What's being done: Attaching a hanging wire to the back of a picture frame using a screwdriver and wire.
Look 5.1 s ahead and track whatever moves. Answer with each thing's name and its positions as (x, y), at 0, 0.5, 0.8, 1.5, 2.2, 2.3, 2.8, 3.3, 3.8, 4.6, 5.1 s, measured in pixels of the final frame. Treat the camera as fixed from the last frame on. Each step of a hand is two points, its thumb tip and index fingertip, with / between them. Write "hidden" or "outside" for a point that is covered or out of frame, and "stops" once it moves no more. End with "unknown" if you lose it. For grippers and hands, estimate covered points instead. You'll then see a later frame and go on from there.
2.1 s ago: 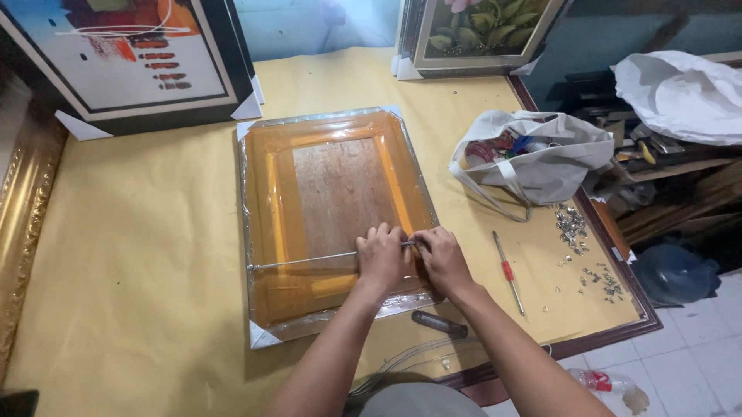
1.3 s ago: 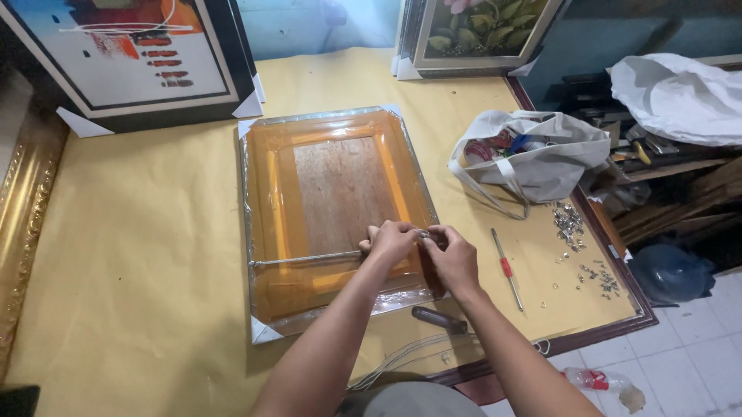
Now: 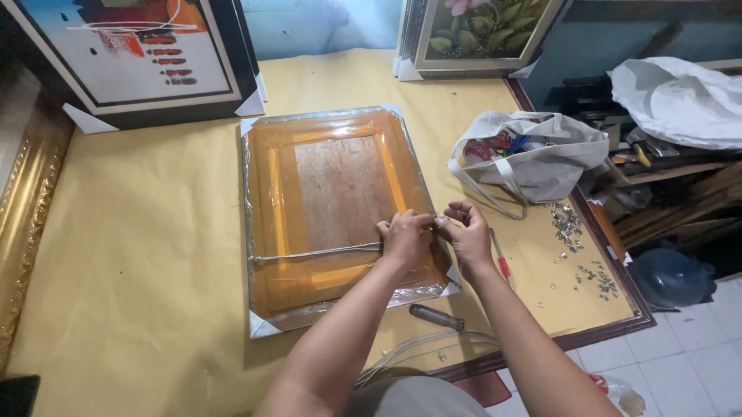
left hand: (428, 234)/(433, 228) (429, 235)/(428, 231) (429, 227)/(427, 226) (421, 235)/(426, 224) (420, 247)/(422, 246) (425, 247)/(422, 245) (421, 236)/(424, 231) (402, 260)/(394, 256) (295, 272)/(258, 252) (284, 291)/(255, 274) (282, 308)/(264, 290)
right hand: (439, 218)/(451, 206) (431, 230)/(438, 219) (432, 232)/(436, 219) (427, 234)/(427, 224) (431, 227)/(434, 222) (424, 227)/(424, 222) (434, 233)/(440, 225) (434, 233)/(438, 223) (437, 234)/(439, 222) (445, 251)/(443, 237) (447, 252)/(444, 239)

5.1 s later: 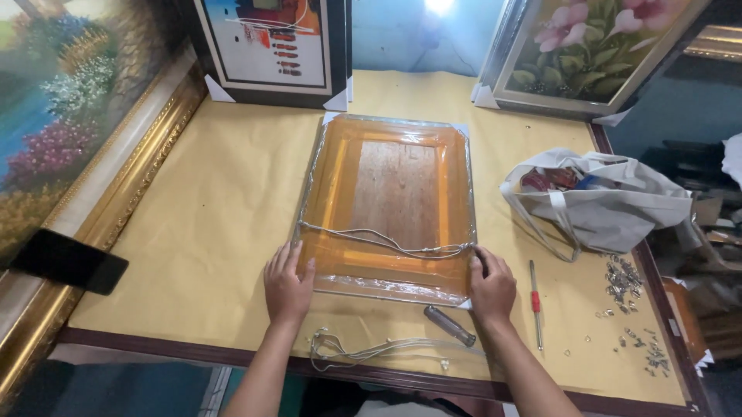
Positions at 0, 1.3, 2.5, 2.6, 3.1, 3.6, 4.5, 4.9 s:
black-framed abstract painting with orange taped back: (394, 200) (387, 141) (253, 10) (258, 13) (268, 7) stops
white hanging wire: (387, 242) (359, 132) hidden hidden hidden hidden hidden hidden
left hand: (312, 261)/(302, 243) (214, 134)/(236, 139) outside outside (274, 175)/(280, 164) (273, 233)/(265, 210) (344, 222)/(308, 198) (542, 218)/(540, 186)
right hand: (475, 259)/(476, 248) (544, 158)/(502, 136) outside outside (359, 133)/(378, 133) (437, 238)/(458, 225) (434, 240)/(462, 222) (517, 213)/(506, 208)

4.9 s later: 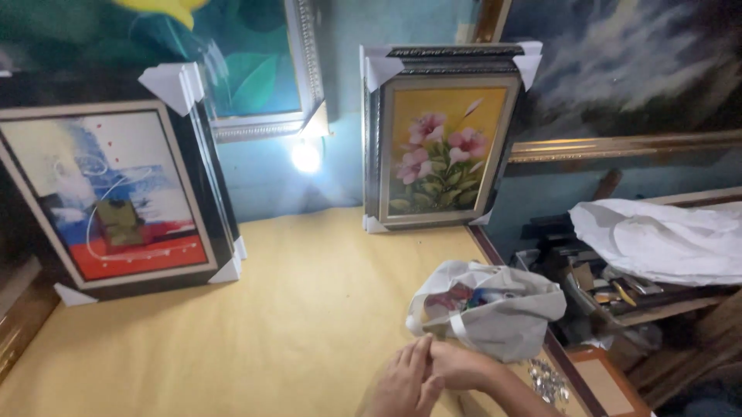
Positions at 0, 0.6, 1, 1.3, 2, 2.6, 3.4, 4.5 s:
framed pink flower painting with yellow taped back: (441, 151) (441, 151) (442, 155) (442, 160) (418, 205) (309, 290) (309, 366) (306, 372)
left hand: (440, 376)/(429, 335) (410, 219)/(418, 207) (418, 98)/(419, 56) (429, 113)/(424, 70) (367, 161)/(361, 151) (206, 336)/(218, 313) outside outside/(232, 390)
right hand: (414, 378)/(404, 370) (476, 219)/(480, 224) (475, 102)/(476, 73) (486, 111)/(492, 62) (488, 170)/(481, 141) (349, 311)/(345, 305) outside (356, 410)/(381, 368)

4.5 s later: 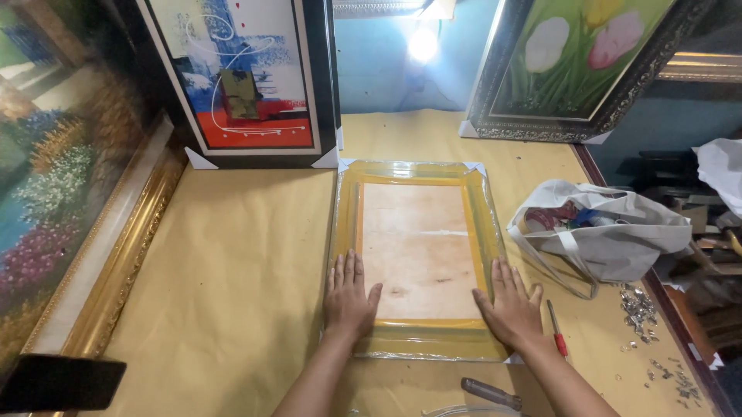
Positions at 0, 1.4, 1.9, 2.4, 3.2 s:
left hand: (379, 283)/(357, 254) (362, 290)/(342, 262) stops
right hand: (475, 287)/(496, 259) (495, 290)/(499, 269) stops

